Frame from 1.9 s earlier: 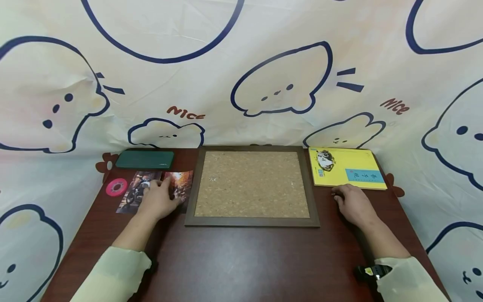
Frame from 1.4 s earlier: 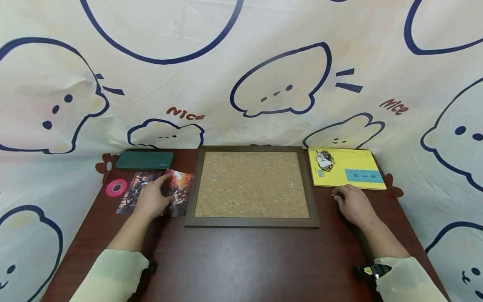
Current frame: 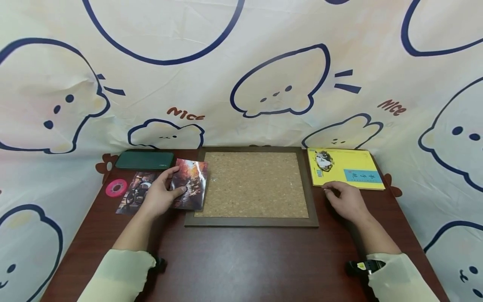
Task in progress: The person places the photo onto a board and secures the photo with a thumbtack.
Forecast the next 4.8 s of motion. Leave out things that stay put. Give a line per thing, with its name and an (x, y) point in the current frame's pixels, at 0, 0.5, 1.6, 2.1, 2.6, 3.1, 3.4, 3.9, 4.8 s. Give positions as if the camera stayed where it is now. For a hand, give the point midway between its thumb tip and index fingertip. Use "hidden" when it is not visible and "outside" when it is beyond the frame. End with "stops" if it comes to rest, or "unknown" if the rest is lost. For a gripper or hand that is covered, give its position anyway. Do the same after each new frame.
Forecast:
orange autumn forest photo: (189, 184) (199, 182) (217, 179) (220, 180) stops
small metal thumbtack: (323, 188) (312, 186) (277, 177) (266, 175) (252, 170) (241, 164) (233, 162) (228, 162) (221, 162)
left hand: (177, 177) (187, 176) (205, 173) (208, 175) stops
right hand: (320, 189) (309, 187) (271, 178) (259, 177) (246, 172) (235, 167) (228, 165) (223, 165) (217, 164)

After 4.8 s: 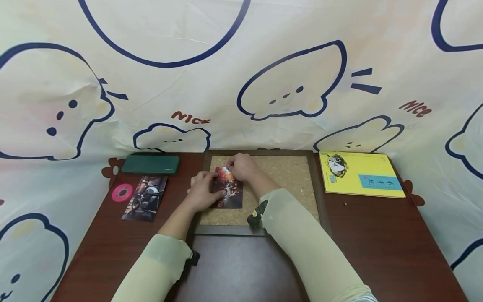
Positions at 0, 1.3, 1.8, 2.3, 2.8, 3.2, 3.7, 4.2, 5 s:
left hand: (217, 183) (217, 183) (216, 183) (218, 182) (217, 183) (218, 184) (218, 184) (211, 188) (193, 194)
right hand: (223, 168) (225, 167) (224, 173) (224, 174) (224, 174) (224, 174) (232, 175) (248, 181) (285, 193)

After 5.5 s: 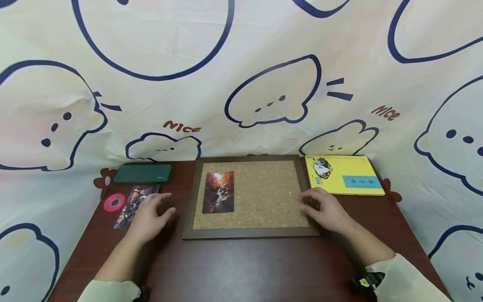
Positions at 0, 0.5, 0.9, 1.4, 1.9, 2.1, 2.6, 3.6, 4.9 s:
dark motorcycle photo: (136, 206) (136, 206) (138, 206) (138, 207) (139, 207) (139, 207) (142, 209) (155, 202) (183, 193)
small metal thumbtack: (331, 203) (331, 203) (331, 203) (332, 204) (329, 203) (330, 203) (330, 202) (330, 202) (316, 195)
left hand: (168, 202) (147, 207) (130, 209) (125, 215) (125, 216) (126, 216) (129, 214) (140, 202) (163, 191)
right hand: (296, 201) (321, 197) (331, 200) (328, 203) (325, 203) (326, 204) (327, 203) (327, 203) (312, 197)

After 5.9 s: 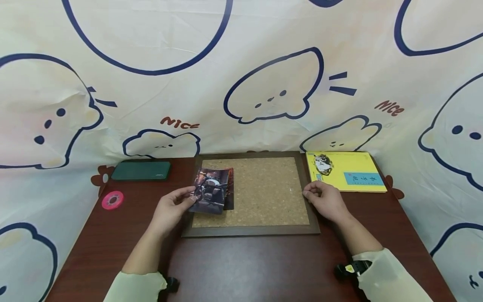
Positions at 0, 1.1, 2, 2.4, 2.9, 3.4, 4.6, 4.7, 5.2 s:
dark motorcycle photo: (210, 190) (236, 189) (257, 189) (261, 188) stops
small metal thumbtack: (304, 191) (285, 186) (278, 178) (273, 173) (267, 168) (264, 168) stops
left hand: (191, 193) (219, 192) (242, 191) (246, 192) (247, 194) stops
right hand: (300, 192) (280, 187) (273, 181) (268, 177) (261, 170) stops

